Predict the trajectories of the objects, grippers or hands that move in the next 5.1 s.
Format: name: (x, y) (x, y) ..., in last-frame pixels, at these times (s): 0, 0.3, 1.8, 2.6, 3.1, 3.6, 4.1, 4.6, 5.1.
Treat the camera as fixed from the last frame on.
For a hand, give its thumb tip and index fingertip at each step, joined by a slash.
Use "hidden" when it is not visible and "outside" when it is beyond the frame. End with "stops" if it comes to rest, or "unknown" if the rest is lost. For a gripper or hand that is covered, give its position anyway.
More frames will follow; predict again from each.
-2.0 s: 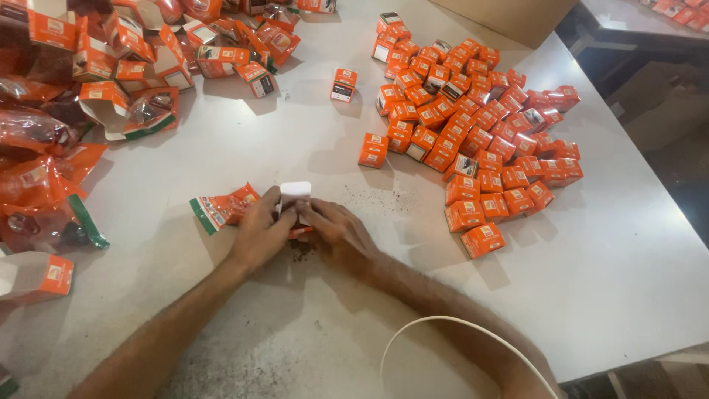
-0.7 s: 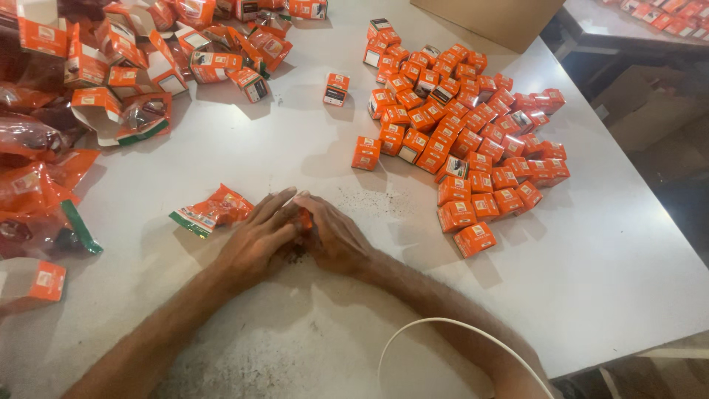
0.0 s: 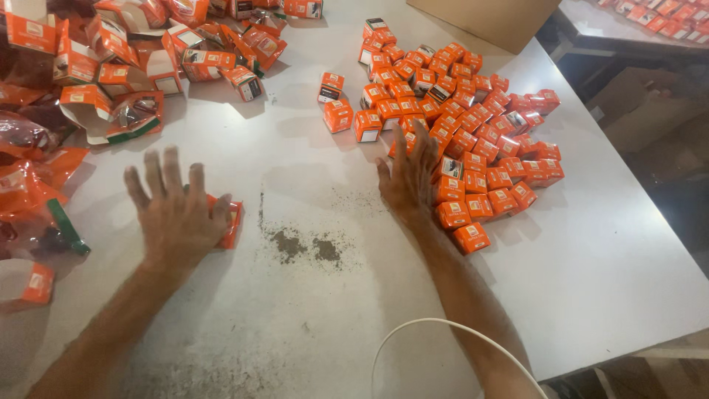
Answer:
orange and green plastic pouch: (225, 222) (250, 228) (218, 138) (254, 246) (264, 250) (276, 242) (284, 230) (276, 222) (277, 220)
small orange carton: hidden hidden (252, 114) (297, 210) (315, 222) (305, 230) (303, 226) (299, 219) (295, 218)
orange and green plastic pouch: (134, 115) (134, 115) (277, 138) (299, 150) stops
left hand: (228, 201)/(202, 172) (269, 235)/(252, 193) (238, 124)/(244, 75) (281, 264)/(265, 238) (290, 265)/(278, 246) (286, 237)/(283, 220) (296, 213)/(280, 188) (300, 226)/(292, 222) (292, 212)/(283, 197)
right hand: (378, 161)/(398, 126) (367, 163)/(384, 128) (366, 170)/(375, 135) (294, 238)/(303, 190) (318, 251)/(292, 218) (294, 260)/(286, 199) (300, 250)/(298, 209) (296, 252)/(293, 203) (295, 244)/(303, 200)

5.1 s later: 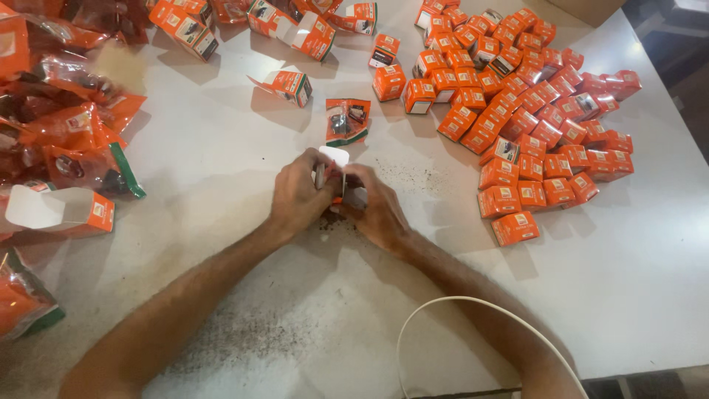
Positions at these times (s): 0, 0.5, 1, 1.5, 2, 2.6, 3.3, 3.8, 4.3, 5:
small orange carton: (338, 183) (330, 183) (334, 188) (336, 186) (361, 164) (432, 110) stops
small orange carton: (287, 86) (287, 86) (287, 86) (287, 86) (287, 86) (393, 136) (360, 181) (356, 179) (343, 173) (343, 174)
orange and green plastic pouch: (347, 121) (347, 121) (347, 121) (347, 121) (347, 121) (356, 121) (354, 178) (348, 177) (337, 171) hidden
left hand: (334, 177)/(327, 163) (321, 176)/(331, 171) (323, 186)/(338, 170) (323, 198)/(332, 181) (322, 172)/(325, 148) (363, 136)/(376, 93) (347, 198)/(345, 190) (359, 187)/(358, 176) (343, 169)/(331, 160) (342, 169)/(342, 159)
right hand: (334, 207)/(345, 168) (337, 206)/(333, 181) (339, 206)/(336, 173) (335, 206)/(357, 176) (356, 179)/(374, 143) (380, 156)/(388, 136) (342, 195)/(362, 172) (346, 205)/(354, 173) (341, 200)/(361, 152) (343, 197)/(355, 172)

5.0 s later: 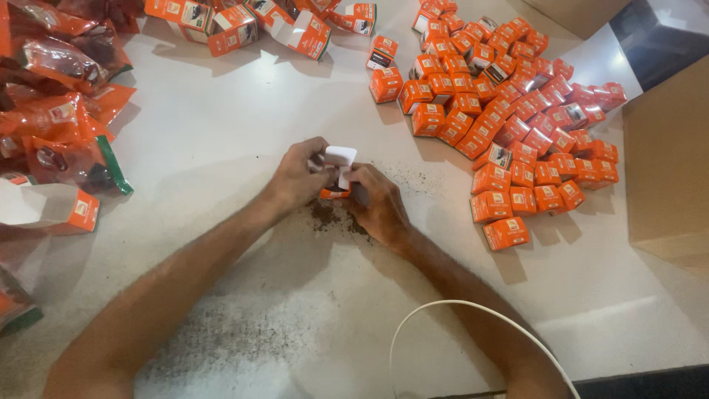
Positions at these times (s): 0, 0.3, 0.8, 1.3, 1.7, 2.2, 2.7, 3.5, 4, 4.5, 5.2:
small orange carton: (336, 177) (343, 181) (345, 189) (394, 120) stops
small orange carton: (58, 208) (58, 208) (58, 208) (99, 191) (320, 194) (327, 189) (324, 188) (314, 183) (321, 192) (320, 192) (379, 125)
orange and green plastic pouch: (78, 164) (78, 164) (78, 164) (78, 164) (78, 164) (289, 191) (320, 184) (312, 182) hidden hidden hidden
small orange carton: hidden hidden hidden hidden hidden hidden hidden (174, 62) (174, 62) (174, 62) (312, 171)
left hand: (335, 172)/(335, 162) (333, 190)/(345, 175) (341, 216)/(338, 193) (121, 189)/(74, 165) (220, 175)/(193, 125) (302, 208)/(286, 176) (319, 193)/(311, 181) (300, 169)/(313, 170) (316, 204)/(321, 183) (307, 220)/(303, 201) (190, 119)/(178, 88)
right hand: (335, 200)/(349, 175) (337, 197)/(365, 170) (347, 196)/(344, 176) (324, 193)/(339, 154) (312, 218)/(325, 176) (317, 213)/(326, 188) (315, 213)/(326, 183) (317, 206)/(318, 178) (317, 204)/(340, 176) (324, 209)/(319, 169) (317, 196)/(329, 158)

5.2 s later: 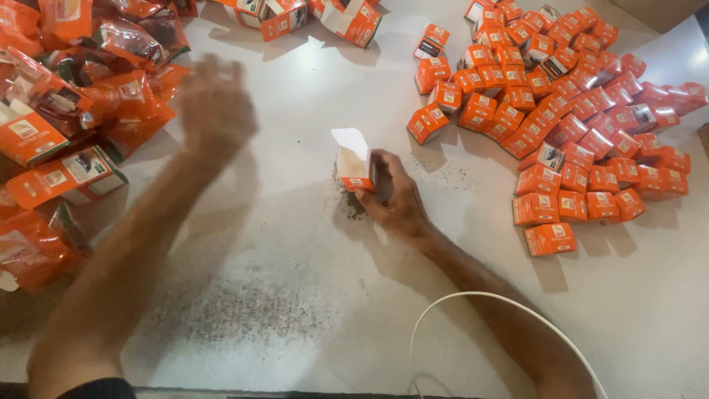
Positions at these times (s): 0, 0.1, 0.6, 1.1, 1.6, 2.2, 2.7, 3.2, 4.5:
small orange carton: (354, 166) (358, 166) (356, 172) (359, 175) (370, 176) (357, 182) (353, 180) (359, 186) (435, 132)
orange and green plastic pouch: hidden hidden (280, 120) (332, 154) (364, 192) (351, 180) (348, 180) hidden hidden
left hand: (244, 109)/(236, 79) (198, 97)/(158, 71) (272, 134)/(261, 95) (330, 163)/(329, 142) (351, 201)/(367, 179) (350, 179)/(348, 156) (341, 172)/(350, 168) (349, 204)/(357, 180) (288, 67)/(258, 4)
right hand: (358, 191)/(373, 154) (360, 190)/(375, 156) (351, 195)/(366, 157) (351, 205)/(363, 172) (359, 209)/(365, 175) (351, 210)/(363, 178) (354, 204)/(359, 176) (354, 200)/(380, 175) (366, 167)/(380, 132)

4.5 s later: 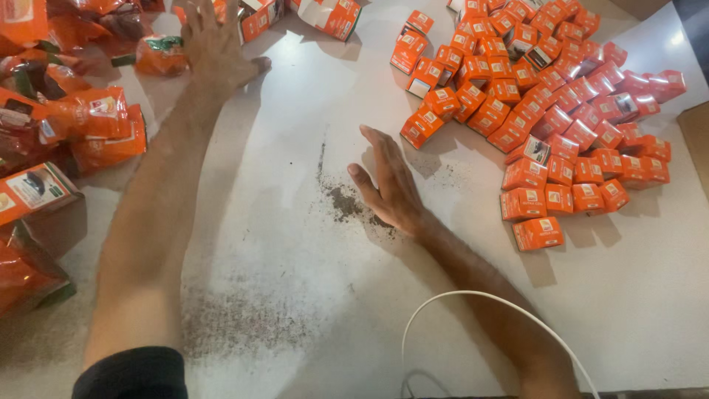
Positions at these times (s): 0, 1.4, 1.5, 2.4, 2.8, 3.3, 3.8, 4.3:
orange and green plastic pouch: (162, 55) (343, 181) (351, 194) (359, 193) (348, 190) (342, 183) (339, 186) hidden
small orange carton: (199, 16) (356, 183) (363, 190) (354, 202) (345, 199) (338, 187) stops
left hand: (266, 62)/outside (329, 202)/(336, 174) (325, 203)/(340, 181) (341, 214)/(345, 182) (330, 191)/(336, 183) (329, 174)/(328, 170) (330, 171)/(325, 173) (325, 191)/(336, 170)
right hand: (352, 167)/(365, 129) (345, 206)/(344, 177) (342, 207)/(342, 180) (339, 209)/(343, 192) (334, 211)/(342, 180) (337, 205)/(350, 161) (340, 205)/(342, 168) (341, 204)/(349, 180)

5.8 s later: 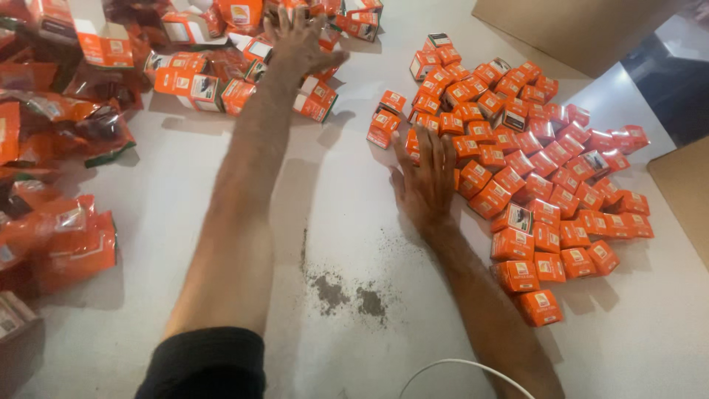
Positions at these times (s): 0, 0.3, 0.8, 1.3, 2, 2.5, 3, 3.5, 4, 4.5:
orange and green plastic pouch: hidden hidden (250, 192) (250, 192) (250, 192) (309, 256) (341, 327) (304, 333) (341, 361) (344, 327)
small orange carton: (316, 100) (322, 136) (344, 153) (344, 153) (351, 130) (369, 213) (359, 333) (350, 345) (361, 341) (353, 328)
small orange carton: hidden hidden hidden (257, 114) (293, 135) (289, 171) stops
left hand: (352, 72)/(337, 9) (326, 117)/(309, 89) (99, 20)/outside (236, 118)/(222, 100) (310, 138)/(296, 116) (299, 273)/(325, 249) (332, 320)/(335, 298) (297, 322)/(310, 285) (336, 347)/(331, 355) (346, 318)/(351, 297)
right hand: (394, 167)/(398, 134) (396, 169)/(397, 133) (393, 166)/(397, 132) (393, 168)/(400, 134) (346, 143)/(339, 118) (403, 159)/(385, 149) (383, 262)/(363, 252) (349, 323)/(355, 279) (341, 328)/(346, 291) (340, 334)/(345, 271)

